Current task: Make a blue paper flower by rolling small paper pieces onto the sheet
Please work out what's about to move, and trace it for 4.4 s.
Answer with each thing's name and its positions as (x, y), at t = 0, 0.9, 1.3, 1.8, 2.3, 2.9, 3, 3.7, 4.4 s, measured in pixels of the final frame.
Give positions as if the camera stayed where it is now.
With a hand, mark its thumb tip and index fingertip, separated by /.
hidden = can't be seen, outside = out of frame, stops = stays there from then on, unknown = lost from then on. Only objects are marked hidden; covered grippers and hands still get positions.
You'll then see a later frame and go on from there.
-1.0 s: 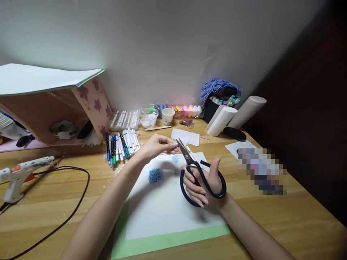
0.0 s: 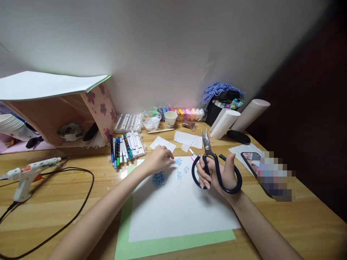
black scissors: (212, 160) (209, 160) (210, 160) (210, 160) (186, 177) (186, 178) (186, 178) (190, 174) (218, 161)
small blue-and-white paper piece: hidden (187, 161) (189, 163) (185, 158) (178, 150) (178, 152) (178, 152) (177, 150) (180, 162)
left hand: (175, 161)/(173, 160) (188, 161)/(181, 160) (195, 167)/(186, 157) (185, 156)/(182, 153) (179, 150)/(171, 149) (179, 151)/(172, 151) (180, 151)/(172, 151) (180, 150)/(171, 149) (181, 157)/(177, 155)
right hand: (237, 154)/(205, 169) (188, 164)/(194, 162) (189, 166)/(196, 164) (212, 154)/(198, 164) (199, 174)/(180, 188) unknown

